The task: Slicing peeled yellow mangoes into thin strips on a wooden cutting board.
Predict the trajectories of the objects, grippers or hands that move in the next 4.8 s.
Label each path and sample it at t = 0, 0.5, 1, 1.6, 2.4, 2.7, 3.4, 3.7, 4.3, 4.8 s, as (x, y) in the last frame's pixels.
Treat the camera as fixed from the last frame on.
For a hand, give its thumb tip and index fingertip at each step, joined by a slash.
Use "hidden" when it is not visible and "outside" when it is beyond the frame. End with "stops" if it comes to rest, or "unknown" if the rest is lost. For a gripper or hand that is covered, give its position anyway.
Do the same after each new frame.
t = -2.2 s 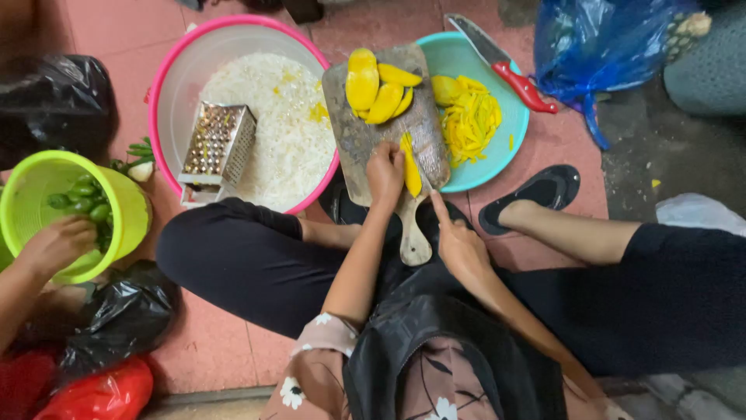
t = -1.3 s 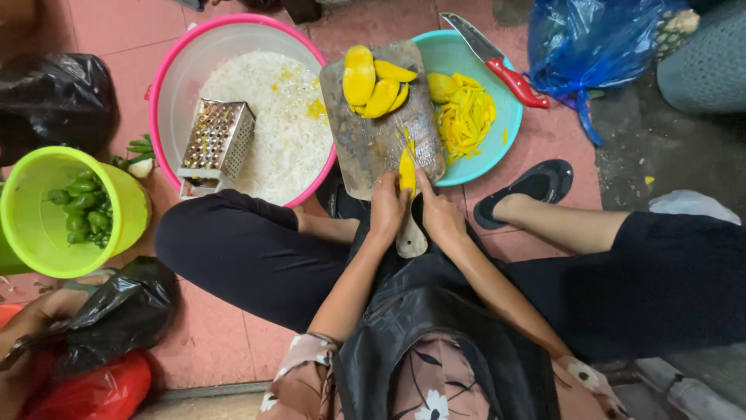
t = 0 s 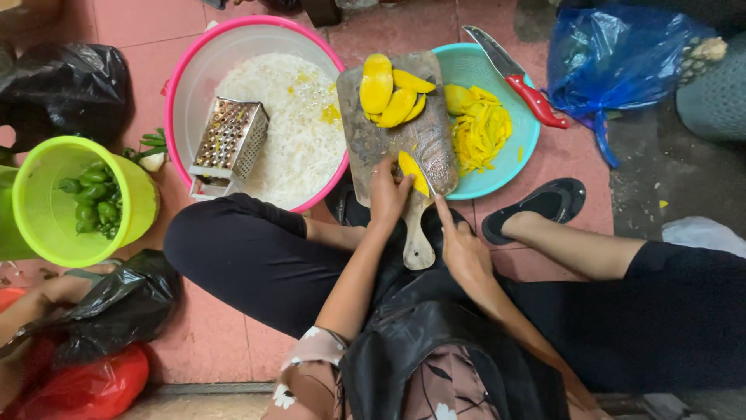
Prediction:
small slicing knife: (435, 192) (434, 194) (448, 216) (431, 186) (454, 190) (433, 199) (431, 194) (434, 200) (426, 192) (424, 182)
right hand: (446, 231)/(440, 197) (449, 233)/(440, 199) (466, 261)/(459, 226) (452, 226)/(434, 189) (461, 232)/(457, 199) (453, 237)/(439, 204) (450, 230)/(433, 195) (452, 240)/(441, 205) (437, 226)/(431, 194) (443, 218)/(426, 182)

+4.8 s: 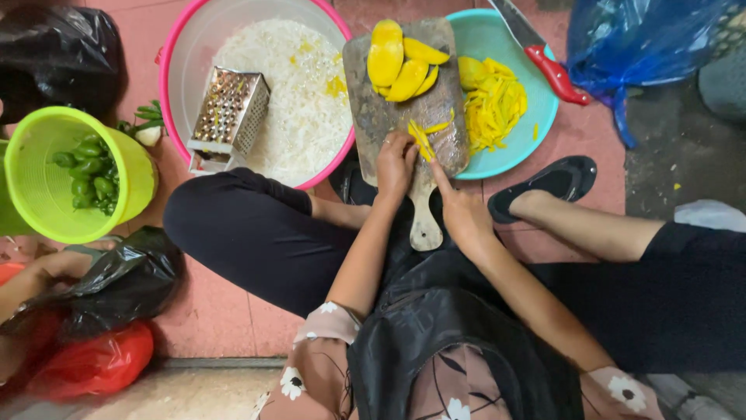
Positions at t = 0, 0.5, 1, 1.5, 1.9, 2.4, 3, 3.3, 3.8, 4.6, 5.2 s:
small slicing knife: (434, 161) (435, 158) (456, 187) (455, 183) (466, 195) (467, 150) (435, 157) (454, 182) (437, 165) (444, 170) (447, 178)
left hand: (418, 148)/(414, 141) (425, 154)/(415, 142) (416, 149)/(414, 140) (417, 150)/(422, 133) (428, 118)/(442, 108) (411, 150)/(421, 136) (415, 148)/(416, 141) (417, 145)/(417, 142) (417, 148)/(415, 140) (413, 146)/(411, 138) (420, 145)/(416, 139)
right hand: (451, 199)/(436, 161) (453, 201)/(439, 163) (473, 233)/(464, 195) (471, 226)/(466, 191) (488, 242)/(481, 204) (471, 194)/(470, 158) (448, 199)/(440, 163) (474, 231)/(465, 193) (454, 211)/(443, 173) (456, 214)/(450, 177) (462, 232)/(458, 188)

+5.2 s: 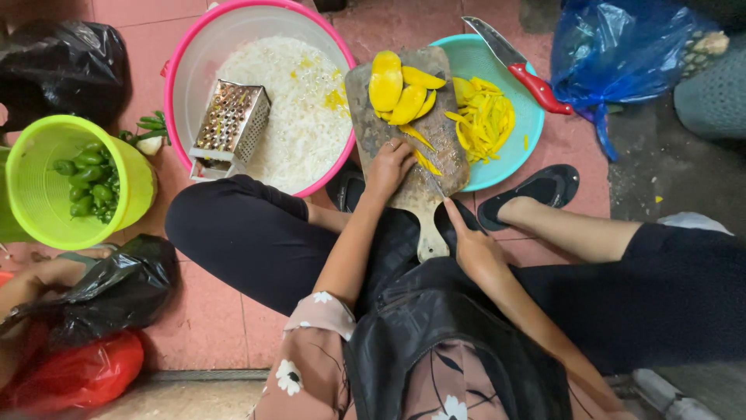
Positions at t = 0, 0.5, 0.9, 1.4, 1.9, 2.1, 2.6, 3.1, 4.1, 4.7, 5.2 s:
small slicing knife: (442, 192) (430, 175) (438, 195) (463, 154) (480, 164) (476, 154) (478, 164) (450, 188) (458, 196) (443, 179) (430, 174)
peeled mango piece: (408, 105) (408, 105) (408, 105) (408, 105) (408, 105) (421, 93) (420, 131) (410, 150) stops
narrow peeled mango wedge: (428, 104) (428, 104) (428, 104) (428, 104) (428, 104) (428, 104) (426, 108) (410, 114) stops
left hand: (415, 160)/(412, 155) (413, 158)/(412, 157) (404, 151)/(403, 149) (366, 150)/(360, 150) (398, 105)/(385, 88) (412, 96)/(419, 75) (422, 116)/(423, 107) (402, 144)/(394, 137) (409, 142)/(401, 133) (419, 168)/(402, 131) (419, 161)/(403, 148)
right hand: (458, 245)/(452, 202) (448, 214)/(436, 178) (459, 241)/(448, 206) (464, 194)/(468, 161) (477, 197)/(485, 163) (474, 194)/(483, 158) (474, 195)/(482, 160) (456, 216)/(465, 193) (473, 228)/(482, 224) (458, 227)/(448, 185) (448, 218)/(438, 179)

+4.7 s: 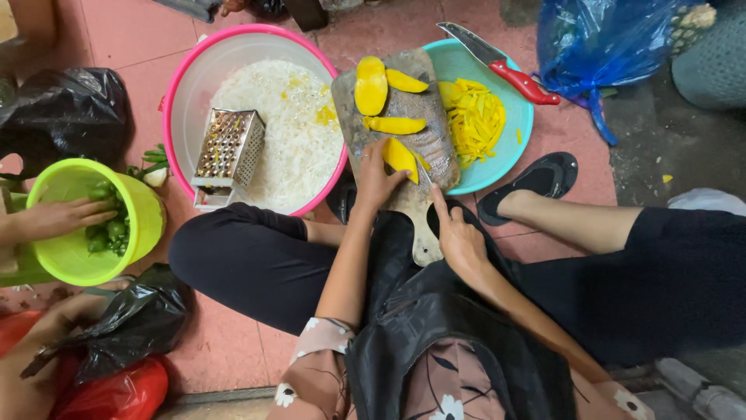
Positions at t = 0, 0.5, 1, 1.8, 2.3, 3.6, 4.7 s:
small slicing knife: (430, 182) (418, 178) (407, 164) (410, 163) (446, 156) (424, 177) (423, 187)
peeled mango piece: (401, 159) (400, 156) (390, 147) (390, 147) (389, 146) (395, 159) (400, 160)
left hand: (408, 173)/(386, 138) (409, 166)/(392, 154) (396, 160)/(388, 158) stops
right hand: (451, 228)/(436, 187) (441, 220)/(426, 182) (425, 205)/(411, 168) (424, 205)/(416, 167) (446, 191)/(449, 155) (432, 214)/(429, 183) (441, 227)/(429, 191)

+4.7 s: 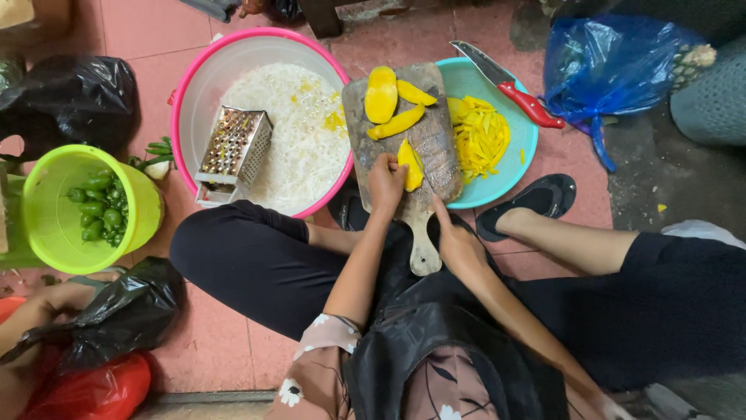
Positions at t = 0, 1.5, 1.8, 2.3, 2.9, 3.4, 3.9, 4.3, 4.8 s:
small slicing knife: (432, 192) (431, 192) (426, 186) (429, 195) (466, 202) (433, 189) (417, 174) (446, 198) (433, 188)
left hand: (404, 167)/(396, 163) (405, 172)/(396, 166) (405, 170)/(396, 166) (407, 176)/(397, 171) (405, 184)/(399, 181) (405, 168)/(398, 169) (405, 169)/(397, 170) (408, 178)/(398, 172) (424, 203)/(405, 175)
right hand: (447, 232)/(437, 196) (454, 240)/(438, 199) (446, 233)/(433, 193) (447, 238)/(437, 202) (463, 227)/(481, 195) (448, 233)/(439, 199) (435, 212)/(420, 179) (457, 238)/(449, 205) (446, 227)/(437, 194)

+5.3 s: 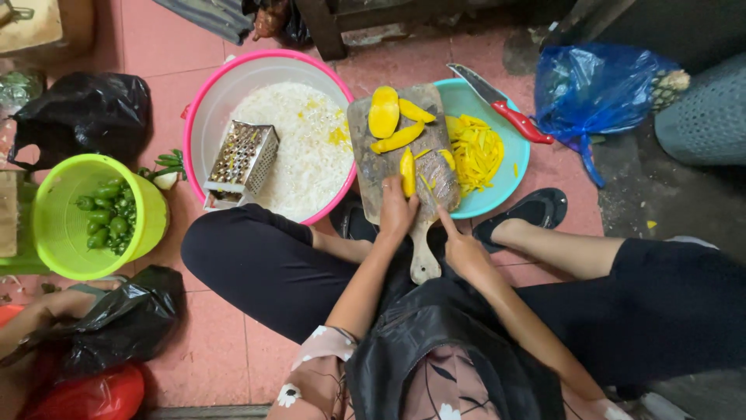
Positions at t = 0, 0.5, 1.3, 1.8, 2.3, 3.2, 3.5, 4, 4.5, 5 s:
small slicing knife: (432, 198) (419, 184) (424, 193) (428, 191) (446, 193) (428, 189) (443, 213) (430, 200) stops
left hand: (416, 198)/(402, 177) (415, 196)/(400, 181) (406, 191)/(396, 178) (410, 171)/(401, 162) stops
right hand: (452, 245)/(442, 210) (436, 221)/(426, 187) (435, 224)/(427, 188) (448, 215)/(444, 192) (453, 228)/(448, 196) (441, 222)/(432, 191) (465, 256)/(454, 224) (450, 241)/(438, 208) (443, 238)/(434, 205) (448, 245)/(438, 210)

